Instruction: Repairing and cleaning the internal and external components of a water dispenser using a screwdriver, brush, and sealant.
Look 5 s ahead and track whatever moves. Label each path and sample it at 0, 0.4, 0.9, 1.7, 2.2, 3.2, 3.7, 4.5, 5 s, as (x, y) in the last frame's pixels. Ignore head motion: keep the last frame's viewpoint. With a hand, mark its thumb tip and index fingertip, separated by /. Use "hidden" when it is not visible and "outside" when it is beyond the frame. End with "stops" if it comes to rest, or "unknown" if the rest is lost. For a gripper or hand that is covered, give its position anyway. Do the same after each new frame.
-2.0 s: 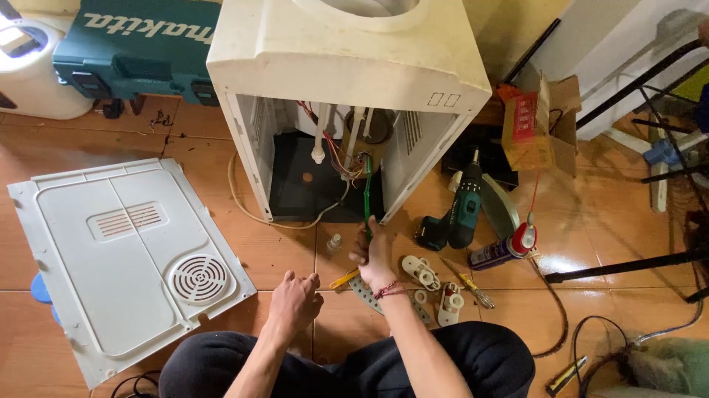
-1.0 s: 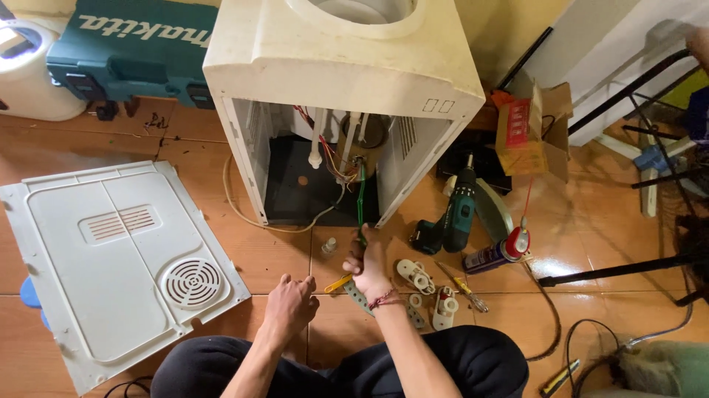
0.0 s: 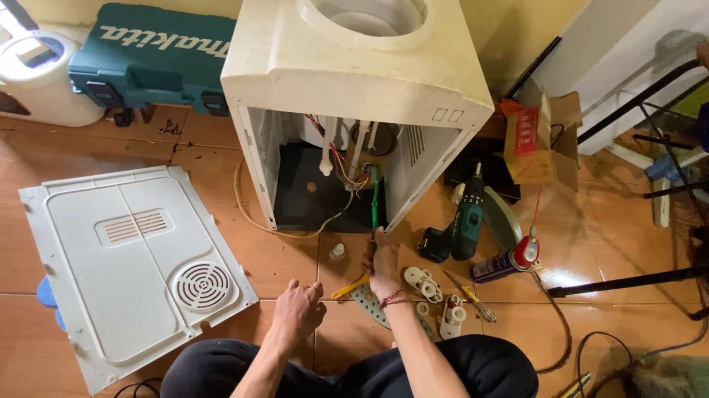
green toothbrush: (374, 210) (379, 200) (377, 192) (365, 179) (368, 166) (362, 170) (371, 171) (384, 185) (388, 174)
right hand: (381, 228)/(371, 242) (387, 216)/(374, 230) (388, 208)/(373, 221) (370, 194)/(352, 190) (369, 181)/(358, 180) (355, 187)/(343, 187) (371, 183)/(353, 183) (386, 192)/(371, 191) (386, 194)/(371, 193)

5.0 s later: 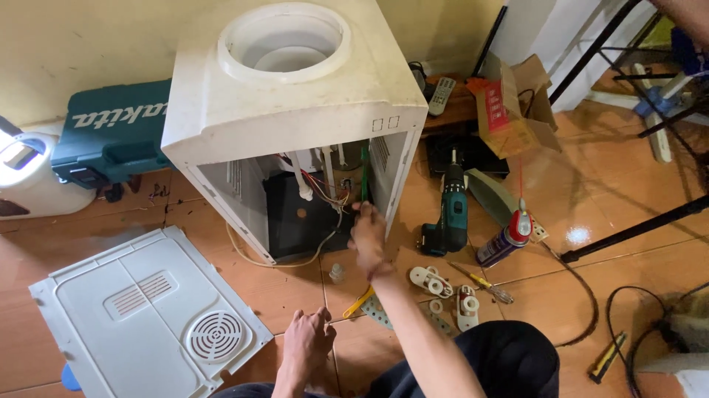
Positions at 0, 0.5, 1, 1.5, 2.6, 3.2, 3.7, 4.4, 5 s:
green toothbrush: (364, 184) (368, 178) (353, 199) (360, 196) (358, 199) (359, 199) (356, 183) (361, 198) (357, 202)
right hand: (366, 203)/(352, 206) (375, 197)/(359, 195) (358, 219)/(343, 221) (364, 220)/(350, 220) (367, 224)/(351, 227) (367, 221)/(352, 226) (363, 189)/(346, 190) (366, 217)/(351, 219) (363, 223)/(348, 230)

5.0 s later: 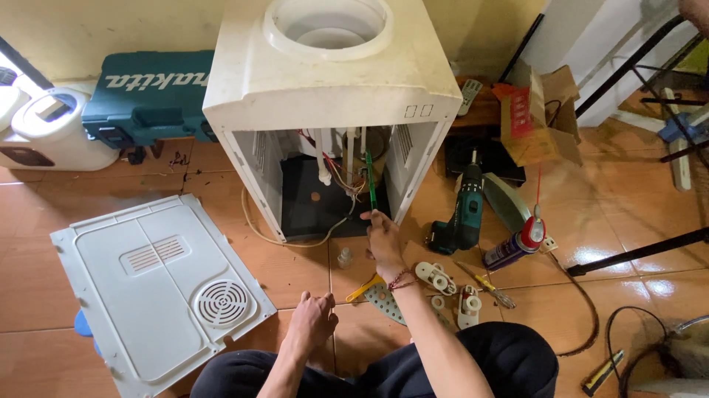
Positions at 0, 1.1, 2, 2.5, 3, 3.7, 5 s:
green toothbrush: (372, 191) (360, 204) (383, 248) (383, 267) (372, 271) (366, 272) (356, 276)
small clear spray bottle: (345, 256) (345, 256) (345, 256) (344, 259) (331, 282) stops
left hand: (332, 314)/(328, 309) (330, 312)/(328, 307) (336, 305)/(340, 293) (352, 259)/(346, 254) (318, 252)/(334, 257) (330, 257)/(330, 252) (342, 269)/(329, 250)
right hand: (376, 213)/(361, 218) (362, 224)/(353, 228) (391, 271)/(392, 281) (393, 283)/(399, 302) (383, 286)/(392, 306) (376, 285)/(386, 306) (370, 290)/(384, 311)

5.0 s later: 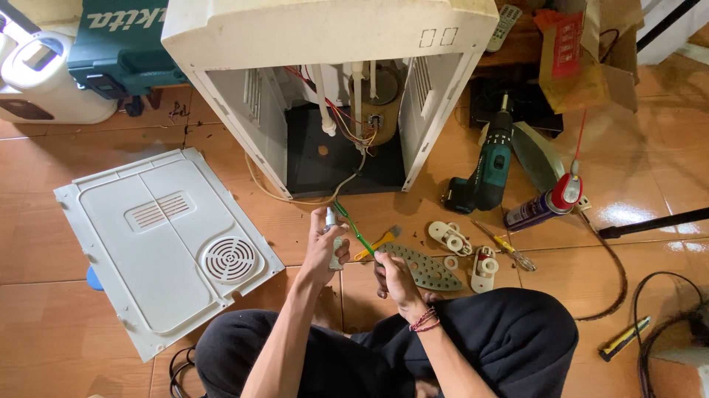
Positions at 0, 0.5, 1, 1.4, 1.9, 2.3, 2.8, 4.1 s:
green toothbrush: (359, 237) (359, 237) (359, 235) (359, 237) (358, 228) (363, 223) (282, 144) (252, 139)
left hand: (345, 228)/(331, 207) (343, 228)/(328, 209) (348, 231)/(334, 211) (346, 229)/(332, 209) (341, 237)/(337, 222) (340, 251)/(324, 214) (282, 271)/(271, 235) (304, 255)/(298, 237)
right hand: (373, 252)/(387, 274) (372, 252)/(387, 274) (374, 251)/(387, 274) (372, 252)/(385, 276) (376, 247)/(373, 268) (378, 242)/(372, 263) (298, 168)/(287, 187) (266, 159)/(258, 179)

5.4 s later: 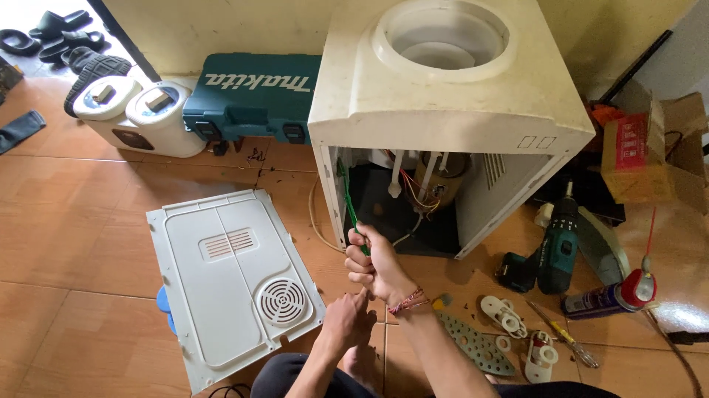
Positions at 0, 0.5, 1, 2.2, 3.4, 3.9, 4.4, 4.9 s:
green toothbrush: (351, 208) (363, 191) (352, 210) (351, 203) (352, 205) (351, 209) (350, 212) (352, 218)
left hand: (368, 313)/(365, 297) (370, 317)/(368, 301) (373, 318)/(364, 316) (370, 316)/(364, 310) (369, 316)/(362, 313) (369, 324)/(368, 321) (369, 318)/(366, 319) (369, 320)/(361, 321)
right hand: (358, 224)/(364, 244) (368, 195)/(370, 211) (360, 228)/(365, 248) (354, 223)/(351, 250) (357, 230)/(361, 258) (361, 238)/(363, 266) (359, 240)/(362, 269) (358, 243)/(362, 273)

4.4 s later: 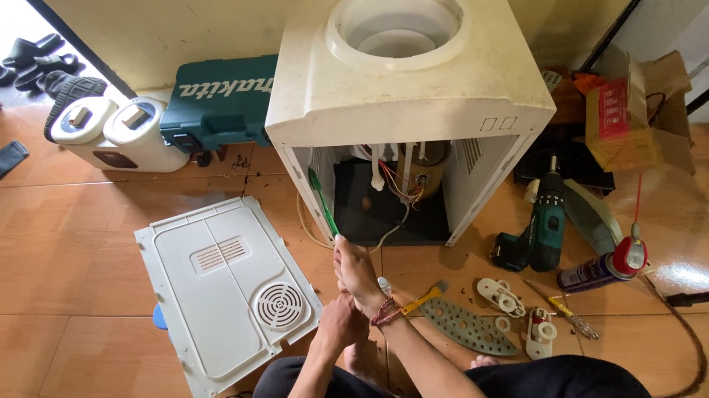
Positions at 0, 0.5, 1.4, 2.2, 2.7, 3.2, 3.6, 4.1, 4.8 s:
green toothbrush: (326, 210) (328, 216) (345, 174) (326, 154) (326, 154) (366, 166) (340, 191) (329, 202) (337, 194)
left hand: (360, 313)/(357, 314) (360, 314)/(353, 316) (364, 313)/(361, 301) (365, 310)/(364, 298) (366, 313)/(364, 299) (366, 311)/(364, 299) (366, 310)/(363, 297) (367, 312)/(359, 308) (368, 311)/(367, 297)
right hand: (338, 237)/(344, 266) (337, 240)/(344, 270) (347, 183)/(353, 175) (324, 161)/(319, 163) (325, 158)/(317, 157) (375, 171)/(380, 176) (351, 208)/(346, 200) (337, 225)/(332, 218) (344, 211)/(342, 205)

